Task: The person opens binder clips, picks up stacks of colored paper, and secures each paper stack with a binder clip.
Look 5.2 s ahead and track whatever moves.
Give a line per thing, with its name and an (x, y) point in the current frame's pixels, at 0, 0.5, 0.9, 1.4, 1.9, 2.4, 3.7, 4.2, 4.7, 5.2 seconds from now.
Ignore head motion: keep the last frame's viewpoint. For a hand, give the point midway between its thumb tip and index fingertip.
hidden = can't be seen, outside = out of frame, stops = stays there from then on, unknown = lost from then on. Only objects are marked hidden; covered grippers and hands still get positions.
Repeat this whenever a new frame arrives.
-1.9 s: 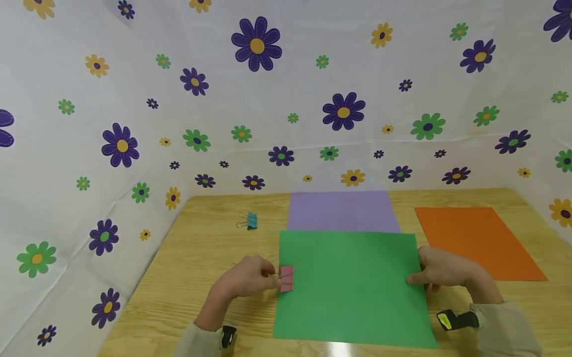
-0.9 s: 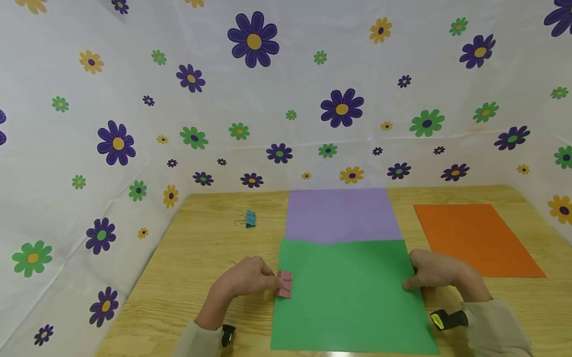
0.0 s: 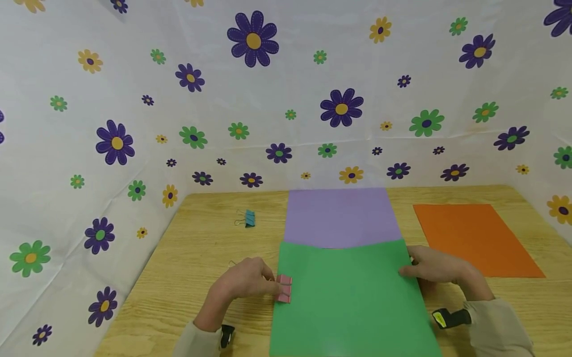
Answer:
left hand: (271, 285) (270, 284) (269, 281) (263, 274) (264, 274) (266, 276) stops
right hand: (378, 257) (385, 269) (390, 273) (391, 274) stops

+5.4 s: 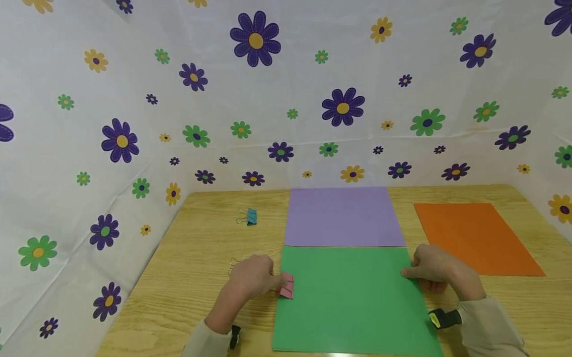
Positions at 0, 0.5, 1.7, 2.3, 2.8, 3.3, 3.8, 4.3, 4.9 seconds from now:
left hand: (270, 274) (268, 270) (253, 257) (250, 251) (246, 249) (228, 254) (227, 259) stops
right hand: (394, 273) (393, 271) (392, 272) (392, 272) (392, 270) (391, 271) (392, 271) (391, 269) (362, 219)

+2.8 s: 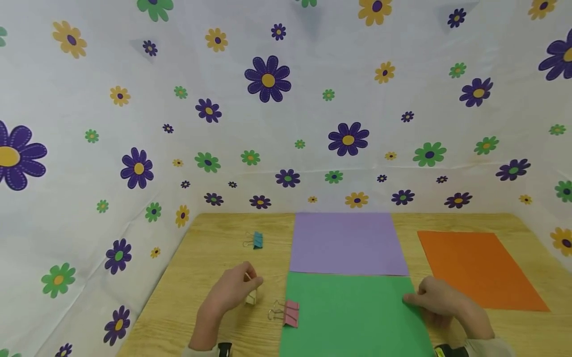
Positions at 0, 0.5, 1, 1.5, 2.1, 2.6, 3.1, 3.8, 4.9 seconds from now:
left hand: (253, 272) (236, 276) (234, 281) (234, 279) (232, 282) (232, 284) (233, 284) (232, 284) (238, 284)
right hand: (397, 296) (397, 297) (397, 297) (396, 295) (367, 244) (353, 231) (349, 236) stops

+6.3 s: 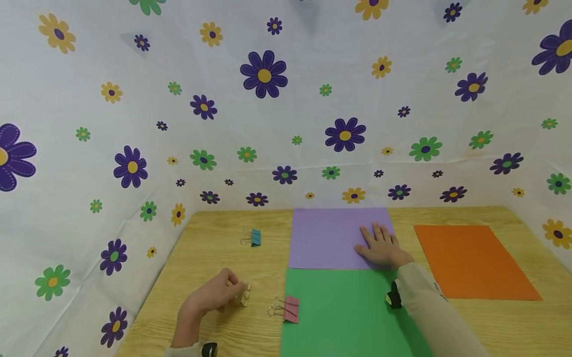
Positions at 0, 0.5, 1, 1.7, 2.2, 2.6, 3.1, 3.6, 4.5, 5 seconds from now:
yellow binder clip: (245, 295) (249, 289) (253, 287) stops
right hand: (346, 233) (346, 233) (346, 233) (348, 234) (357, 236) (362, 234) (363, 236) (364, 237) (364, 237) (369, 232)

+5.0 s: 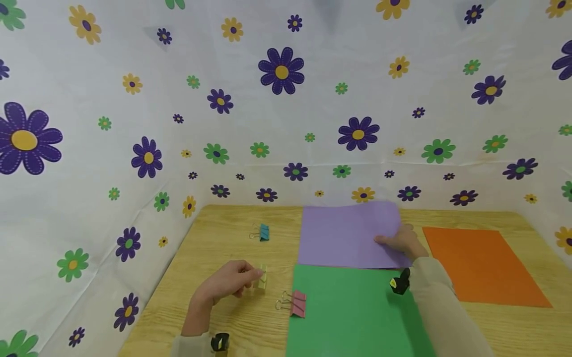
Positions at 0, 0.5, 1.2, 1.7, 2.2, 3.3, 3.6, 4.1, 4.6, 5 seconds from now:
yellow binder clip: (262, 277) (263, 271) (257, 244) (256, 240) (257, 241) (258, 241) (257, 242) (257, 241) (261, 242) (263, 242)
purple paper stack: (352, 235) (354, 236) (353, 233) (353, 233) (350, 236) (348, 236) (348, 237) (351, 233) (360, 231) (367, 231)
left hand: (253, 267) (252, 262) (248, 246) (249, 245) (250, 244) (251, 245) (251, 245) (250, 244) (254, 245) (255, 246)
right hand: (377, 232) (385, 234) (383, 229) (383, 228) (378, 235) (377, 237) (376, 237) (379, 235) (390, 235) (396, 239)

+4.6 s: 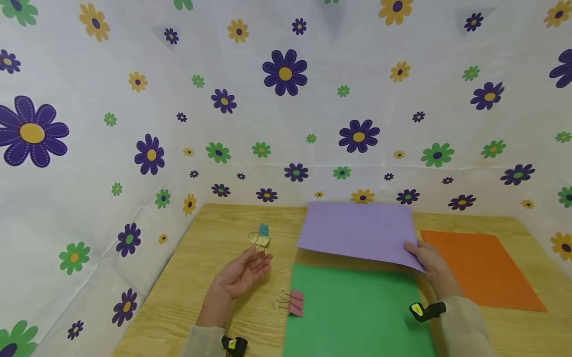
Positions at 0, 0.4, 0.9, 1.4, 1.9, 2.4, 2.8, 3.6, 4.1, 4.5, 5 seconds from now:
yellow binder clip: (261, 241) (262, 241) (263, 240) (262, 234) (262, 232) (266, 235) (267, 236) (276, 241) (280, 248) (281, 249) (283, 253)
purple paper stack: (359, 233) (366, 232) (367, 229) (372, 229) (373, 226) (375, 223) (372, 227) (370, 234) (368, 239) (368, 241) (365, 246)
left hand: (254, 244) (255, 245) (254, 243) (252, 238) (250, 236) (252, 238) (254, 240) (260, 244) (264, 248) stops
right hand: (389, 237) (395, 241) (394, 240) (404, 235) (408, 233) (411, 232) (412, 232) (412, 231) (409, 233) stops

